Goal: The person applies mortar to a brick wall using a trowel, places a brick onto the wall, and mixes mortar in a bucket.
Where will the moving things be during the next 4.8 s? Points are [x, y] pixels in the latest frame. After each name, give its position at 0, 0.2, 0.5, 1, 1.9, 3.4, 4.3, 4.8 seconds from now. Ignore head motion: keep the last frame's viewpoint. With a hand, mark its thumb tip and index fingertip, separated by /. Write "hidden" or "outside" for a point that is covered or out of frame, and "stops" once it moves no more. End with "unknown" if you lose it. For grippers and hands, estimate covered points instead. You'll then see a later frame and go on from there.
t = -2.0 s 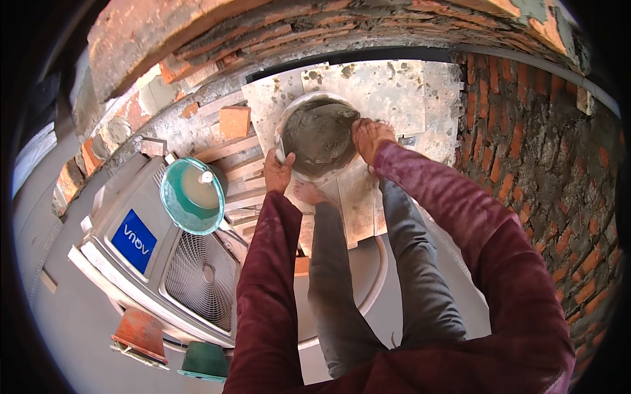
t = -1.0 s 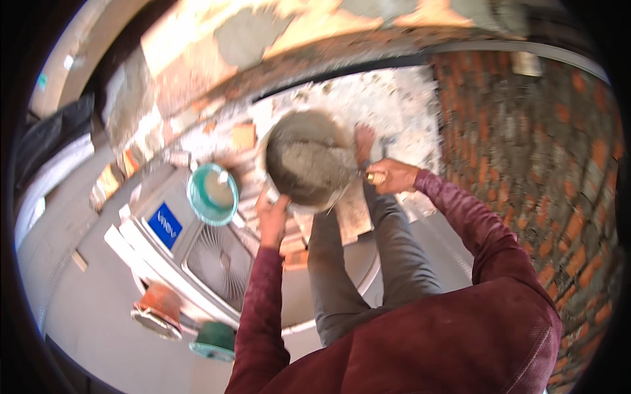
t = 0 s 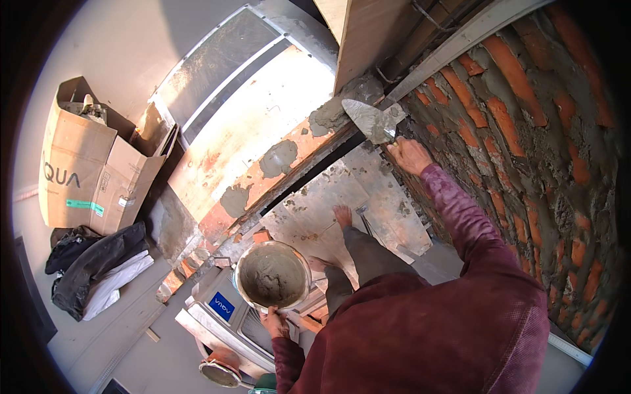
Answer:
white mortar bucket: [272, 276] [265, 279] [259, 275] [273, 267] [291, 241] [280, 275] [270, 273] [271, 270]
large pointed masonry trowel: [375, 122] [375, 114] [353, 124] [340, 138] [311, 237] [340, 116] [362, 124] [334, 153]
left hand: [275, 307]/[266, 303] [265, 311]/[257, 307] [263, 309]/[254, 304] [272, 302]/[264, 297] [268, 263]/[264, 260] [283, 310]/[274, 305] [277, 310]/[267, 305] [271, 308]/[263, 302]
right hand: [391, 147]/[400, 147] [383, 134]/[392, 136] [358, 139]/[361, 152] [345, 153]/[353, 168] [341, 240]/[339, 235] [366, 117]/[361, 113] [379, 139]/[386, 149] [352, 175]/[357, 172]

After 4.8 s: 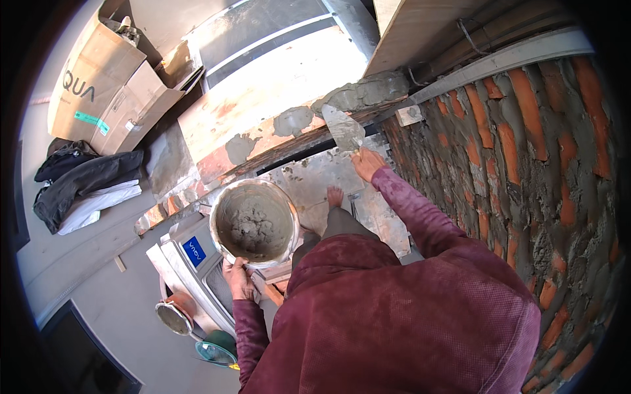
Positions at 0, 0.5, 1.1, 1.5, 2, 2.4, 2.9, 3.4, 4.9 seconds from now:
white mortar bucket: [254, 223] [252, 221] [234, 235] [233, 242] [220, 259] [185, 271] [218, 240] [259, 236] [283, 214]
large pointed masonry trowel: [345, 131] [256, 183] [260, 216] [262, 207] [248, 251] [217, 254] [235, 247] [268, 208] [288, 220]
left hand: [244, 260]/[238, 252] [230, 240]/[228, 232] [218, 241]/[215, 237] [214, 246]/[213, 237] [203, 259]/[204, 246] [171, 289]/[168, 282] [217, 262]/[209, 251] [260, 253]/[254, 247] [280, 232]/[282, 231]
right hand: [355, 156]/[361, 155] [289, 207]/[284, 195] [279, 232]/[283, 225] [281, 228]/[283, 220] [268, 269]/[266, 262] [238, 277]/[239, 271] [268, 272]/[261, 256] [284, 219]/[288, 215] [292, 222]/[293, 224]

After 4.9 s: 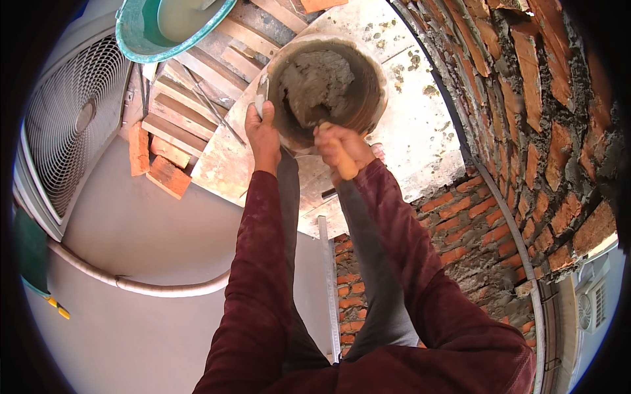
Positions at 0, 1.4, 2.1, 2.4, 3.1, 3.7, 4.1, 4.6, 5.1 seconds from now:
white mortar bucket: [323, 94] [364, 92] [364, 92] [364, 92] [364, 92] [364, 92] [364, 92] [364, 92] [384, 97]
large pointed masonry trowel: [320, 116] [391, 106] [398, 135] [394, 142] [388, 150] [392, 125] [400, 96] [378, 101] [401, 85]
teal water bucket with a small trowel inside: [173, 20] [173, 20] [173, 28] [190, 62] [243, 106] [222, 70] [187, 14] stops
left hand: [269, 103]/[273, 102] [223, 59]/[239, 56] [170, 99]/[173, 89] [159, 144]/[154, 120] [181, 159]/[172, 137] [186, 138]/[189, 123] [186, 71]/[189, 63] [255, 107]/[254, 94] [348, 123]/[330, 86]
right hand: [324, 133]/[319, 136] [407, 157]/[411, 143] [381, 200]/[396, 185] [378, 206]/[391, 190] [373, 207]/[381, 195] [384, 188]/[395, 167] [397, 139]/[408, 121] [383, 148]/[394, 124] [411, 131]/[419, 114]

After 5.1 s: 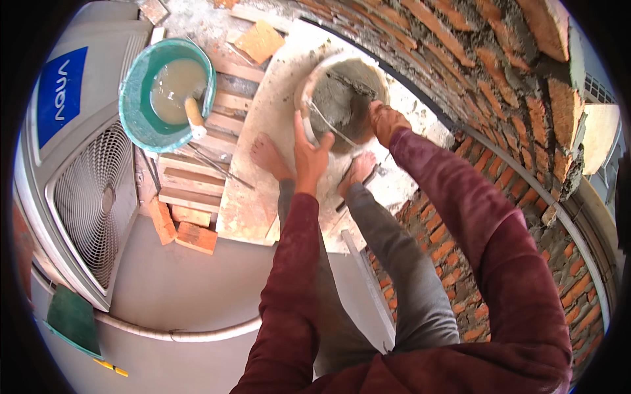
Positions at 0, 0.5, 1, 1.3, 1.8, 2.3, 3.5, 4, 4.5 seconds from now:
white mortar bucket: [343, 103] [344, 113] [344, 105] [378, 120] [358, 129] [357, 132] [339, 139] [355, 136] [360, 134]
large pointed masonry trowel: [356, 88] [359, 141] [346, 118] [381, 123] [355, 147] [367, 100] [339, 153] [357, 136] [363, 146]
left hand: [324, 136]/[299, 113] [321, 140]/[304, 132] [327, 140]/[311, 130] [353, 129]/[342, 115] [334, 134]/[322, 119] [341, 130]/[326, 118] [300, 157]/[293, 152] [331, 148]/[320, 142] [334, 145]/[324, 140]
right hand: [380, 122]/[381, 104] [381, 156]/[373, 142] [362, 122]/[352, 124] [412, 131]/[397, 137] [372, 155]/[367, 140] [389, 123]/[384, 108] [349, 169]/[341, 169] [378, 168]/[382, 166] [388, 173]/[383, 171]

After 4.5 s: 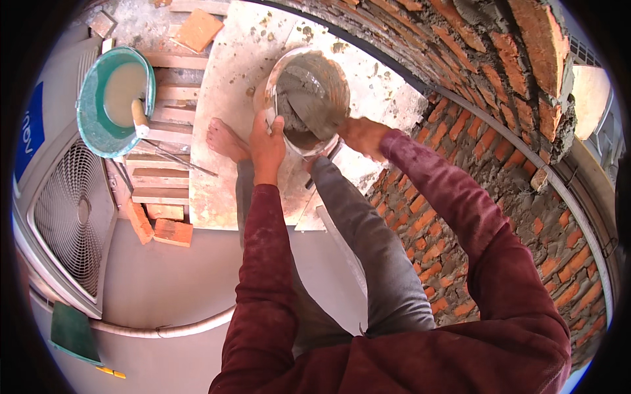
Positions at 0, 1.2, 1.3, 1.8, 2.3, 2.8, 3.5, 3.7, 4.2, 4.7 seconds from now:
white mortar bucket: [307, 101] [307, 98] [302, 100] [290, 109] [302, 104] [308, 106] [346, 205] [396, 293] [515, 354] [546, 217]
large pointed masonry trowel: [315, 114] [325, 65] [321, 68] [290, 127] [305, 108] [317, 98] [338, 170] [365, 215] [452, 353] [572, 229]
left hand: [280, 118]/[270, 114] [293, 107]/[283, 103] [288, 110]/[278, 105] [250, 129]/[246, 127] [278, 123]/[271, 120] [285, 134]/[281, 124] [278, 252]/[274, 243] [283, 371]/[297, 358] outside [437, 383]/[479, 386]
right hand: [346, 141]/[342, 139] [352, 84]/[343, 71] [345, 97]/[344, 88] [296, 141]/[295, 145] [323, 138]/[325, 137] [353, 143]/[338, 130] [352, 218]/[350, 208] [376, 273]/[373, 253] [443, 349]/[441, 336] [545, 263]/[545, 247]

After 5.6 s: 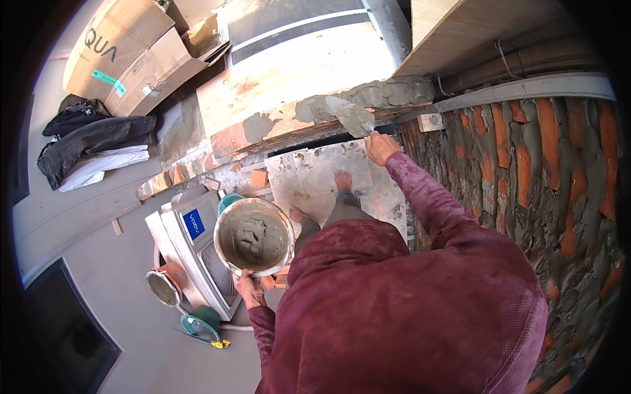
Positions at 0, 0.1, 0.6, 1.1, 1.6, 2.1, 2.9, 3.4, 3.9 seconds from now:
white mortar bucket: [253, 237] [254, 235] [263, 209] [238, 197] [223, 210] [225, 214] [253, 217] [245, 204] [266, 190]
large pointed masonry trowel: [353, 118] [360, 117] [312, 145] [231, 191] [229, 198] [236, 199] [267, 225] [260, 224] [294, 155]
left hand: [249, 271]/[240, 264] [250, 271]/[240, 263] [254, 241]/[246, 234] [233, 231]/[226, 227] [218, 244]/[210, 239] [210, 243]/[204, 236] [235, 241]/[231, 233] [237, 244]/[228, 242] [258, 223]/[249, 221]
right hand: [367, 139]/[375, 142] [371, 137]/[379, 141] [352, 185]/[355, 173] [276, 218]/[270, 208] [272, 221]/[265, 211] [266, 209]/[255, 197] [294, 238]/[299, 236] [292, 234]/[291, 233] [330, 167]/[330, 165]

